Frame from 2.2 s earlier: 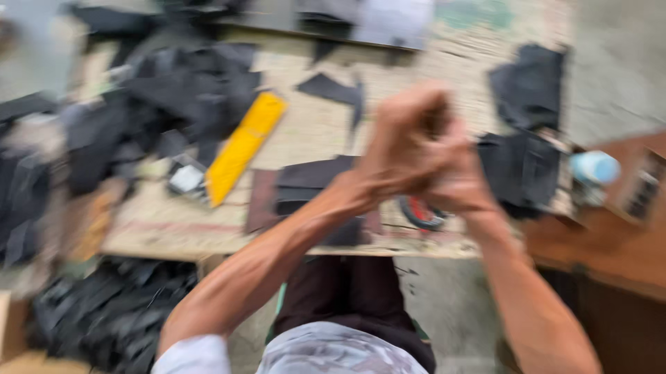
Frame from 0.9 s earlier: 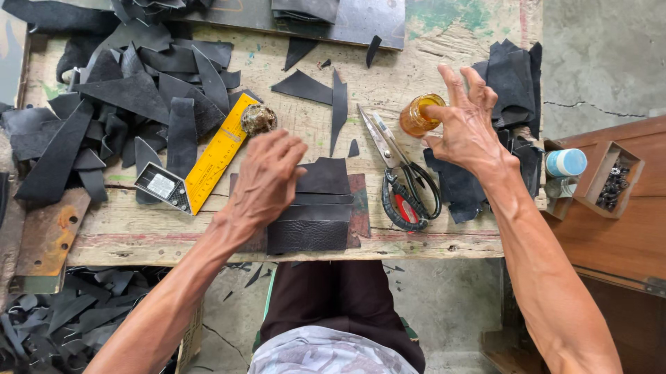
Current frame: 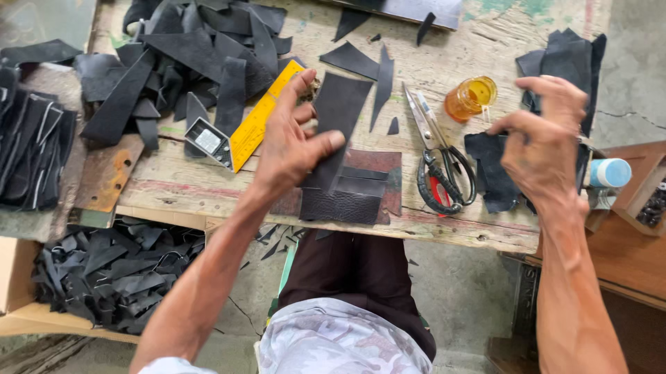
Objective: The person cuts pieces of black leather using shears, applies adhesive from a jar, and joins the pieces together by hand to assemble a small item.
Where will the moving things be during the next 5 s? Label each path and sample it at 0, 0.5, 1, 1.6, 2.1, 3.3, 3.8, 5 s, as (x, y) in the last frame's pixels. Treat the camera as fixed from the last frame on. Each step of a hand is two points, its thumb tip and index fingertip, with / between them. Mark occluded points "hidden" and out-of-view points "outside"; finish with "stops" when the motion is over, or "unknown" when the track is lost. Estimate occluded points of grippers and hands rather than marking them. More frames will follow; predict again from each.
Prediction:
wide smooth black leather piece: (335, 127) (362, 224) (364, 234) (359, 225) (352, 217) (357, 225) (354, 216) (343, 198)
left hand: (338, 138)/(315, 80) (365, 255)/(364, 193) (364, 267)/(369, 203) (362, 256)/(360, 188) (359, 248)/(352, 181) (362, 263)/(359, 188) (361, 251)/(354, 179) (354, 236)/(345, 184)
right hand: (516, 123)/(498, 125) (391, 207)/(401, 175) (393, 214)/(402, 177) (378, 234)/(381, 214) (374, 239)/(374, 230) (390, 219)/(383, 196) (390, 235)/(373, 218) (509, 123)/(485, 107)

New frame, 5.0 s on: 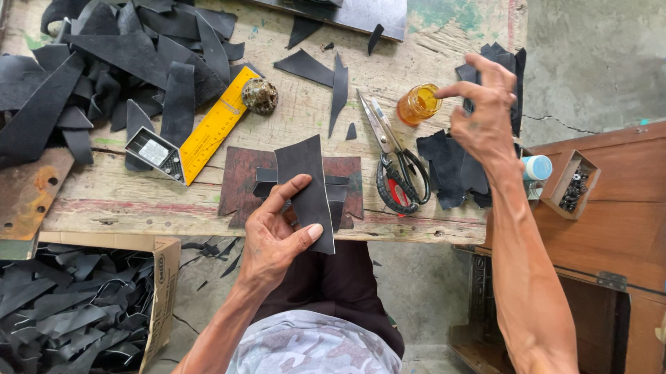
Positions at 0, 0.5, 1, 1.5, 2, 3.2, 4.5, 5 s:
wide smooth black leather piece: (308, 192) (307, 190) (300, 187) (294, 187) (304, 202) outside (374, 9) (374, 9)
left hand: (321, 229)/(309, 178) (322, 229)/(310, 175) (322, 235)/(304, 169) (317, 232)/(298, 169) (308, 238)/(303, 180) outside (342, 30)/(330, 33) (274, 166)/(274, 163)
right hand: (458, 114)/(435, 100) (452, 139)/(434, 128) (341, 247)/(340, 221) (335, 255)/(335, 232) (358, 264)/(342, 250) (396, 181)/(399, 163) (392, 206)/(392, 179) (434, 149)/(438, 125)

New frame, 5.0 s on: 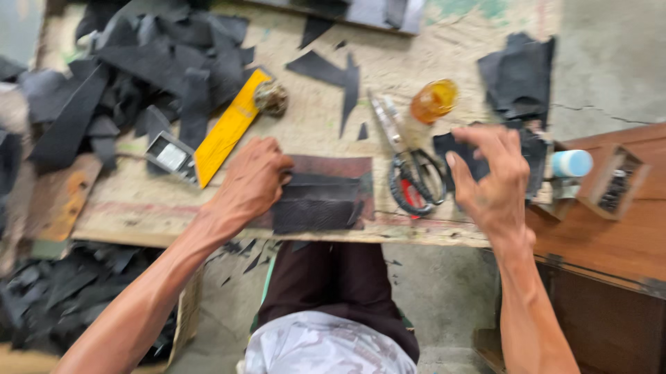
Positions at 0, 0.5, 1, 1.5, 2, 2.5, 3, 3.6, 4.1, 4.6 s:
narrow black leather strip: (321, 181) (322, 179) (307, 157) (306, 273) (313, 292) (306, 296) (301, 288) (290, 272) (278, 269) (270, 262)
left hand: (288, 175)/(288, 171) (280, 181)/(280, 176) (284, 157)/(280, 126) (324, 216)/(308, 178) (341, 265)/(339, 205) (339, 264)/(335, 203) (331, 249)/(322, 192) (329, 247)/(313, 184) (325, 244)/(304, 182) (325, 248)/(298, 179)
right hand: (451, 158)/(455, 134) (441, 138)/(433, 108) (464, 130)/(456, 107) (412, 189)/(410, 184) (356, 234)/(360, 204) (352, 243)/(353, 215) (367, 255)/(353, 263) (348, 272)/(342, 241) (338, 292)/(337, 256) (327, 296)/(332, 257)

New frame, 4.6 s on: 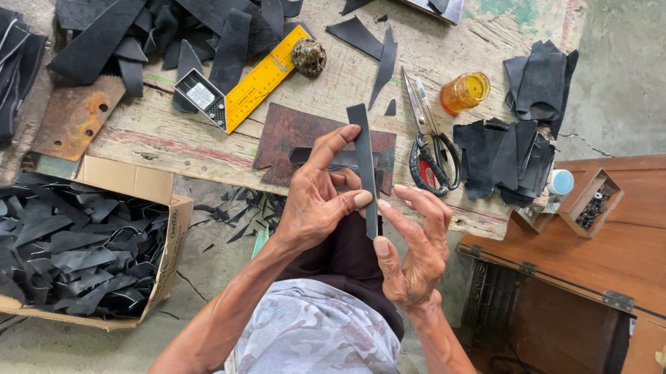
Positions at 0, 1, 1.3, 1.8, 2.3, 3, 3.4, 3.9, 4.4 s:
narrow black leather strip: (365, 170) (356, 160) (349, 154) (361, 184) (362, 185) (377, 158) (385, 163) (388, 182) (399, 204)
left hand: (371, 197)/(356, 128) (366, 187)/(342, 119) (363, 180)/(335, 116) (354, 176)/(356, 141) (362, 182)/(352, 142) (360, 185)/(357, 166) (361, 196)/(360, 164) (380, 211)/(390, 178) (388, 231)/(404, 182)
right hand: (373, 238)/(382, 203) (364, 237)/(379, 191) (364, 248)/(377, 214) (491, 174)/(497, 159) (465, 143)/(462, 111) (485, 141)/(491, 107) (487, 142)/(486, 115) (433, 176)/(452, 155) (430, 171)/(453, 141)

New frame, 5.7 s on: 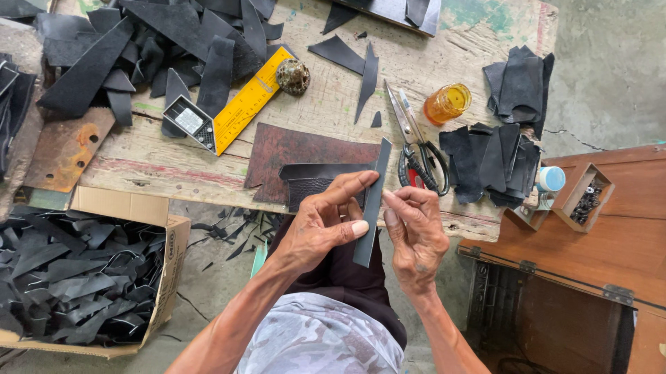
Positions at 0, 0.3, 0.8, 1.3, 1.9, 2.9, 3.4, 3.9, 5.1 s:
narrow black leather strip: (373, 202) (365, 188) (353, 174) (354, 169) (383, 180) (456, 29) (453, 30) (432, 42) (432, 42)
pebble-textured black leather piece: (317, 184) (317, 184) (317, 184) (317, 184) (317, 184) (317, 184) (317, 184) (318, 213) (304, 239)
left hand: (366, 231)/(374, 176) (360, 219)/(362, 162) (357, 212)/(346, 147) (358, 205)/(345, 144) (374, 215)/(373, 141) (330, 213)/(306, 153) (323, 210)/(300, 147) (283, 208)/(271, 186) (287, 190)/(274, 179)
right hand: (385, 214)/(385, 196) (386, 228)/(376, 224) (376, 239)/(367, 228) (387, 243)/(377, 235) (409, 209)/(431, 164) (458, 33)/(486, 19) (454, 34)/(487, 9) (482, 63)/(495, 31) (476, 151)/(460, 133)

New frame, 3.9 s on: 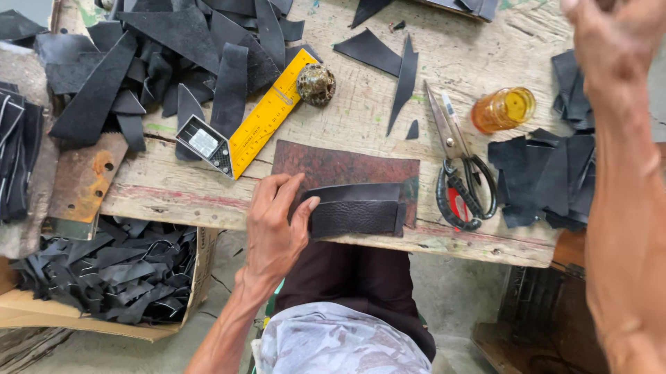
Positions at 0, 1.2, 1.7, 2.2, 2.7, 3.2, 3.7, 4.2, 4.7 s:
pebble-textured black leather piece: (352, 210) (335, 234) (358, 247) (341, 252) (342, 246) (351, 250) (364, 245) (374, 258) (367, 258)
left hand: (313, 199)/(302, 175) (319, 180)/(305, 164) (342, 215)/(335, 193) (342, 221)/(337, 204) (358, 236)/(354, 195) (371, 243)/(366, 200) (381, 246)/(375, 190) (392, 265)/(391, 203) (390, 264)/(386, 201)
right hand: (582, 19)/outside (548, 137)/(531, 112) (589, 126)/(589, 95) (555, 155)/(542, 117) (558, 142)/(539, 121) (544, 162)/(536, 124) (535, 172)/(516, 149) (413, 233)/(421, 194) (409, 243)/(408, 215)

